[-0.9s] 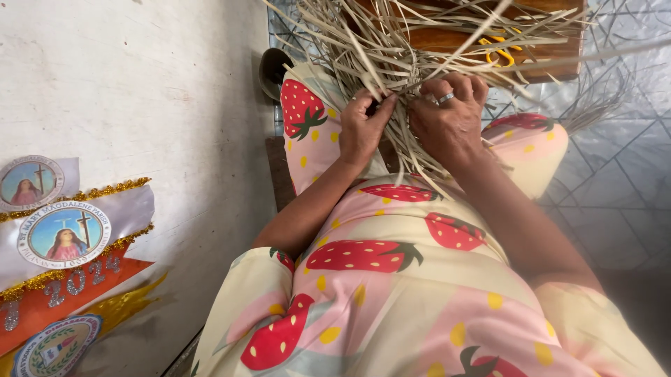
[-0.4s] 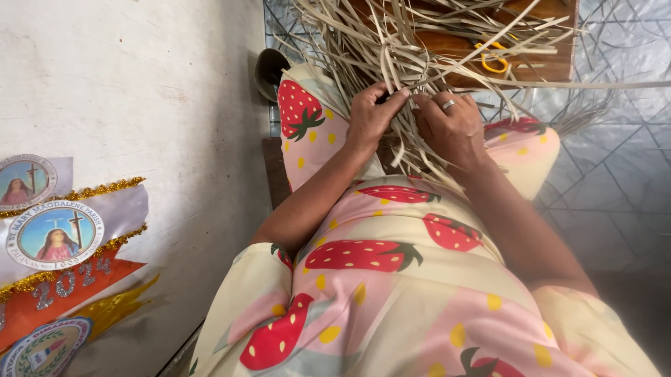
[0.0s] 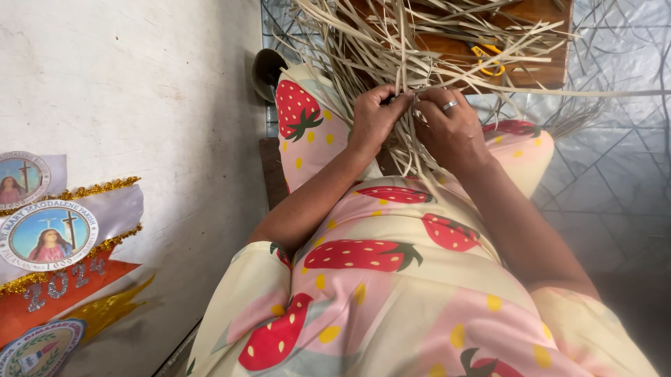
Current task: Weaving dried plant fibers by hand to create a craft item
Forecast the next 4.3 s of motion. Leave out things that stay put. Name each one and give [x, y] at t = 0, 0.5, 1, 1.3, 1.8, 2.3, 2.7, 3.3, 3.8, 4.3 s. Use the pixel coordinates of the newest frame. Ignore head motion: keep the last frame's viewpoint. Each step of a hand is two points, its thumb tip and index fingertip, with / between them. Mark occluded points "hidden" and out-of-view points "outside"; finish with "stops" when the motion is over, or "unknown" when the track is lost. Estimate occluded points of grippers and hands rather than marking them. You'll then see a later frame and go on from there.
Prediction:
left hand: [410, 88]/[412, 92] [409, 95]/[408, 102] [414, 99]/[412, 95] [411, 105]/[407, 101] [403, 98]/[387, 119] [402, 102]/[405, 96] [409, 109]/[404, 113] [401, 110]/[410, 102] [404, 106]/[406, 97] [403, 107]/[396, 113]
right hand: [418, 107]/[418, 106] [423, 108]/[424, 116] [431, 101]/[432, 111] [426, 73]/[443, 81] [422, 117]/[418, 127] [422, 99]/[419, 92] [410, 93]/[407, 90] [414, 97]/[414, 92] [406, 93]/[410, 90] [364, 132]/[351, 142]

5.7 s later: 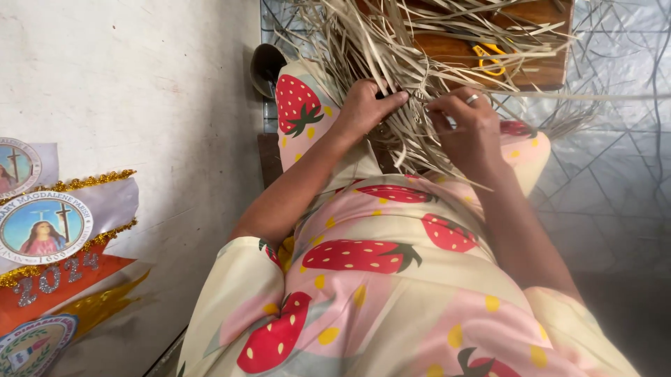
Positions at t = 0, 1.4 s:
partly woven bundle of dried plant strips: [411, 90] [405, 103]
left hand: [406, 94]/[390, 101] [402, 113]/[391, 124]
right hand: [430, 112]/[429, 108] [419, 121]/[415, 107]

